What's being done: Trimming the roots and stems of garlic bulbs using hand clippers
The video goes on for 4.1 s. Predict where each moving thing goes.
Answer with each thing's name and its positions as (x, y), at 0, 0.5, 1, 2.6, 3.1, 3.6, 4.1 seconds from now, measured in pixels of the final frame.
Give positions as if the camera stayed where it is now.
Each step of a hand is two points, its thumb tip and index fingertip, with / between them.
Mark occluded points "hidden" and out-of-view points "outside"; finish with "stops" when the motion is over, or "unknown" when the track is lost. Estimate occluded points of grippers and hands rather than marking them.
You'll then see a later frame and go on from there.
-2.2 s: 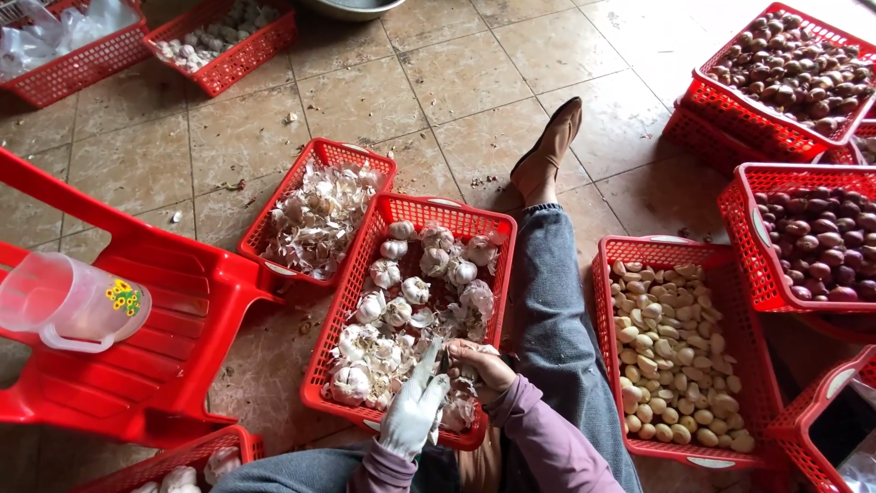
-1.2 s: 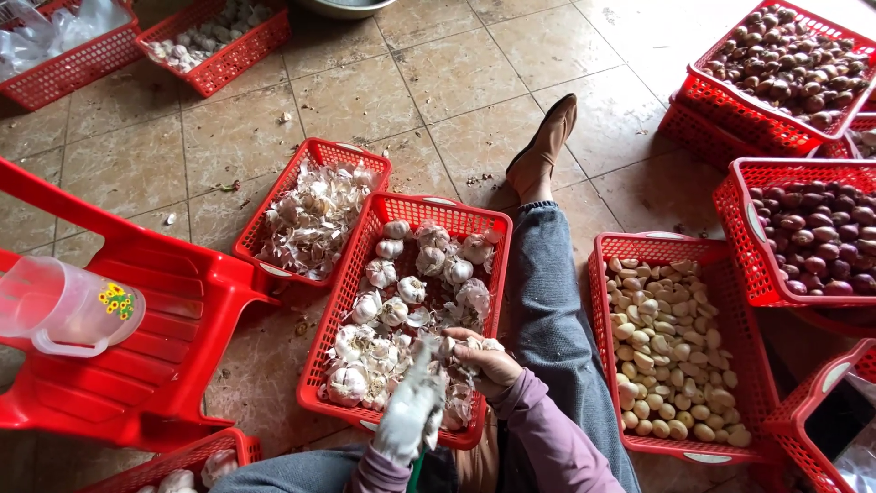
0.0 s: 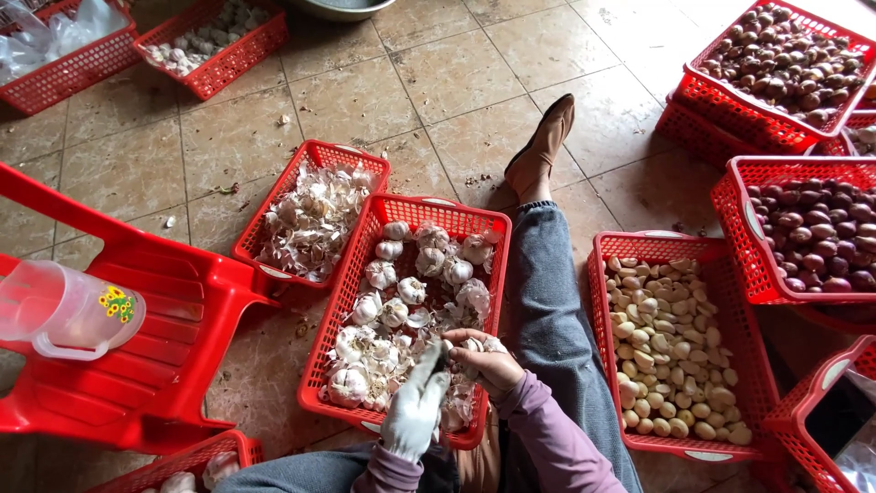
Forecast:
green-handled knife: (439, 370) (444, 371) (444, 367) (429, 409) (435, 411) (451, 374) (425, 414)
partly split garlic bulb: (467, 355) (466, 362) (464, 364) (465, 368) (466, 366) (479, 351) (543, 339)
garlic clove: (446, 348) hidden hidden (448, 352) (448, 352) (458, 350) (589, 304)
left hand: (439, 380)/(434, 343) (442, 380)/(434, 342) (449, 379)/(437, 342) (425, 360)/(427, 331) (439, 368)/(435, 338) (453, 385)/(447, 347) (420, 371)/(411, 333)
right hand: (455, 353)/(445, 336) (460, 350)/(447, 342) (457, 346)/(445, 339) (458, 352)/(443, 338) (456, 353)/(445, 341) (463, 350)/(458, 342) (547, 302)/(552, 293)

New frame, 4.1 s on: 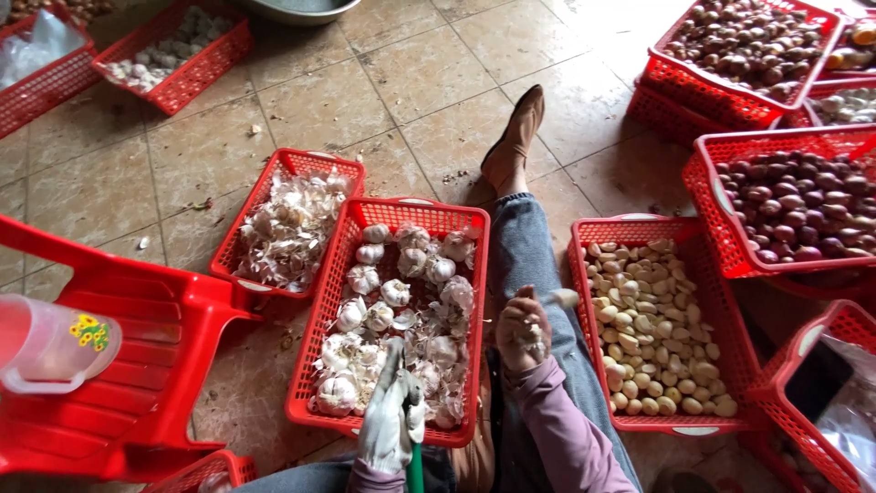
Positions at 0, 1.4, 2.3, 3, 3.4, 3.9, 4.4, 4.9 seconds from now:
green-handled knife: (412, 422) (422, 417) (435, 377) (420, 425) (394, 431) (408, 431) (419, 377) (415, 433)
partly split garlic bulb: (524, 336) (433, 349) (471, 374) stops
garlic clove: hidden hidden (441, 346) (431, 353) (434, 357) (435, 363) (437, 347) (433, 356)
left hand: (404, 379)/(393, 341) (413, 376)/(408, 337) (430, 384)/(434, 343) (419, 380)/(421, 356) (388, 380)/(382, 338) (414, 379)/(416, 361) (424, 385)/(422, 355) (420, 386)/(424, 355)
right hand: (525, 298)/(529, 289) (443, 346)/(439, 332) (451, 342)/(439, 334) (443, 351)/(431, 343) (442, 357)/(428, 347) (442, 358)/(431, 353) (446, 354)/(439, 336) (443, 356)/(429, 349)

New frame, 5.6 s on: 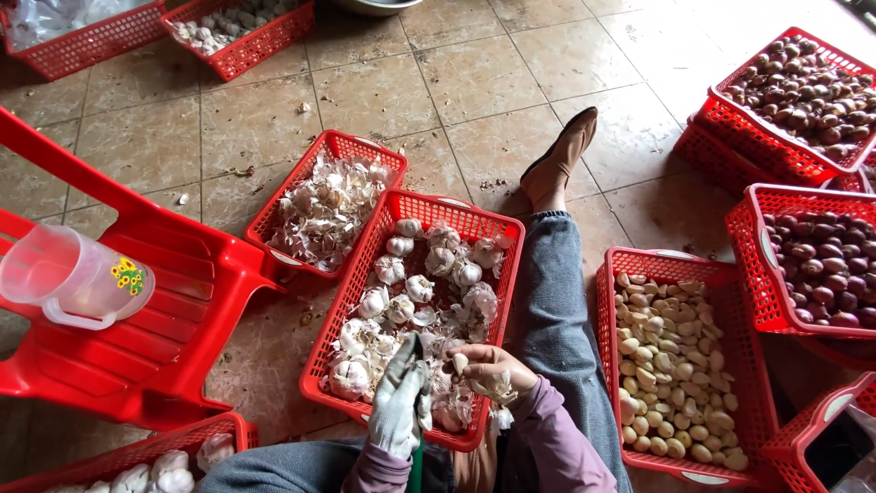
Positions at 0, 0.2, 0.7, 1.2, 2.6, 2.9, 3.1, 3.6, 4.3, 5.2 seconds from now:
green-handled knife: (418, 422) (430, 411) (451, 384) (446, 371) (435, 425) (434, 417) (428, 413) (443, 423) (440, 420) (426, 425)
partly split garlic bulb: (493, 383) (487, 377) (485, 381) (485, 384) (487, 379) (535, 369) (537, 354) (468, 357) (459, 355) (458, 363)
garlic clove: (460, 363) (458, 351) (458, 360) (456, 364) (457, 351) (526, 319) hidden hidden hidden hidden
left hand: (422, 372)/(415, 336) (445, 379)/(444, 340) (458, 398)/(457, 353) (452, 384)/(443, 341) (444, 382)/(443, 341) (433, 375)/(430, 335) (432, 379)/(431, 346) (447, 384)/(456, 366) (448, 383)/(447, 346) (424, 374)/(417, 330)
right hand: (468, 370)/(451, 350) (467, 360)/(456, 338) (468, 355)/(448, 336) (463, 359)/(449, 351) (469, 351)/(460, 343) (493, 325)/(500, 329) (550, 309)/(536, 301) (471, 353)/(462, 330) (459, 360)/(453, 341) (450, 373)/(439, 353)

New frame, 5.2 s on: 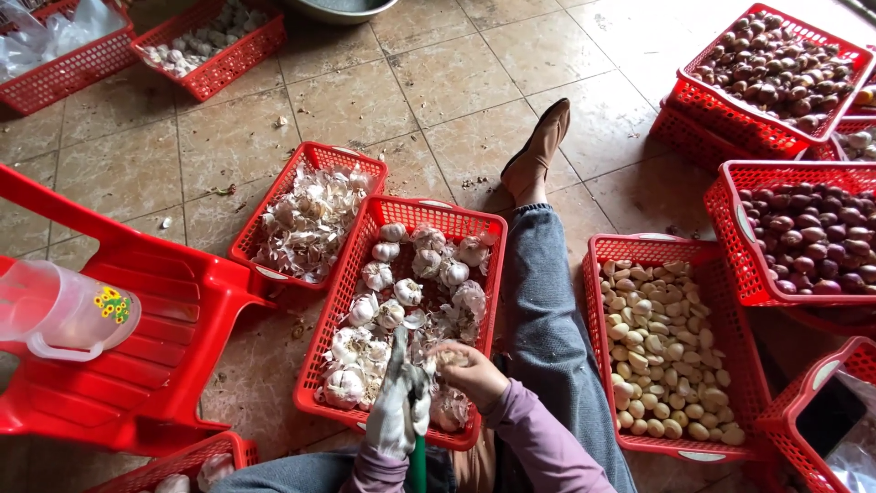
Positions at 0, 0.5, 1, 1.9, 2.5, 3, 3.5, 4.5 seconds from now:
green-handled knife: (416, 425) (426, 435) (418, 434) (420, 434) (429, 407) (426, 425) (415, 420) (446, 371)
garlic clove: hidden hidden (454, 357) (438, 354) (443, 352) (435, 355) (437, 356) (452, 357)
left hand: (411, 375)/(402, 331) (405, 366)/(417, 363) (403, 358)/(423, 353) (411, 367)/(406, 343) (435, 383)/(432, 348) (430, 374)/(430, 354) (421, 373)/(417, 345) (450, 383)/(444, 353)
right hand: (439, 372)/(427, 353) (440, 369)/(433, 356) (457, 337)/(446, 349) (442, 353)/(439, 347) (449, 353)/(444, 348) (445, 355)/(442, 348) (448, 360)/(440, 349) (454, 351)/(440, 346)

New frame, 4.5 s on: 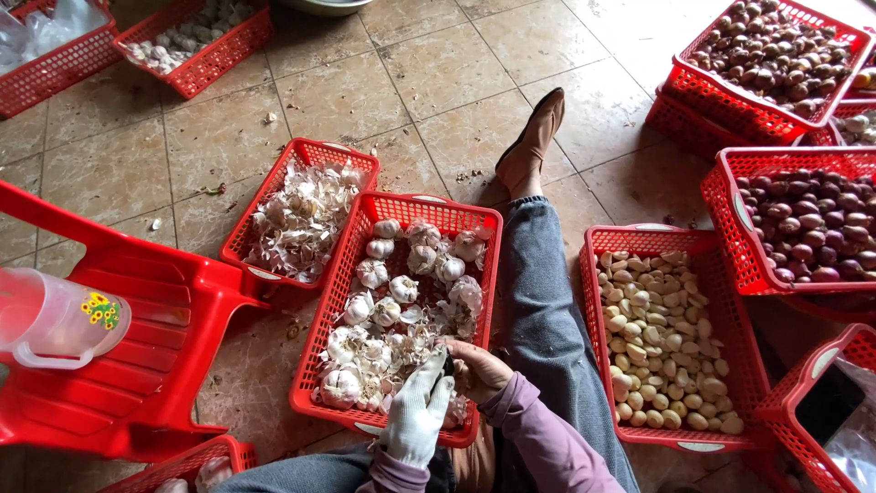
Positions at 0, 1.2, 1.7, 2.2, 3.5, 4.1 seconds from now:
green-handled knife: (445, 370) (413, 419) (427, 423) (444, 369) (433, 418) (430, 422)
left hand: (449, 382)/(442, 352) (416, 374)/(409, 338) (420, 369)/(425, 357) (448, 382)/(444, 345) (440, 382)/(434, 340) (435, 376)/(434, 351)
right hand: (452, 349)/(438, 343) (451, 357)/(435, 343) (446, 346)/(444, 322) (457, 343)/(449, 334) (456, 348)/(448, 331) (449, 360)/(444, 343)

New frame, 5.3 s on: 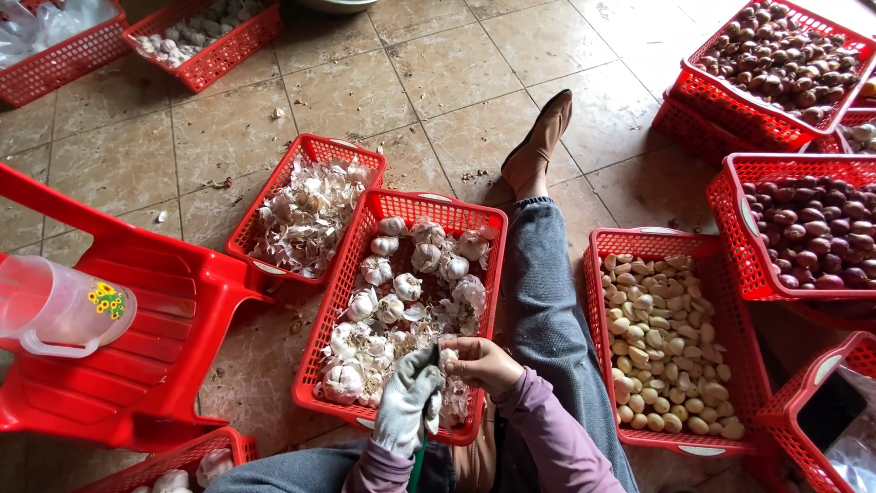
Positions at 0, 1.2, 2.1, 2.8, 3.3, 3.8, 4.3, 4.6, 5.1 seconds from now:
green-handled knife: (423, 425) (428, 419) (436, 410) (437, 419) (450, 370) (457, 370) (420, 416) (454, 369) (424, 407)
garlic clove: (448, 357) (454, 341) (453, 343) (442, 349) (459, 353) (461, 352) (446, 359) (457, 350) (453, 352)
left hand: (433, 371)/(434, 353) (423, 370)/(415, 331) (445, 378)/(440, 341) (426, 417)/(420, 386) (452, 387)/(451, 344) (459, 383)/(454, 349) (425, 365)/(418, 333) (455, 387)/(454, 347) (433, 371)/(424, 336)
right hand: (451, 368)/(438, 347) (457, 352)/(455, 333) (457, 351)/(460, 347) (447, 355)/(440, 341) (462, 343)/(460, 345) (462, 345)/(458, 344) (458, 360)/(441, 344) (462, 349)/(453, 335) (465, 352)/(451, 338)

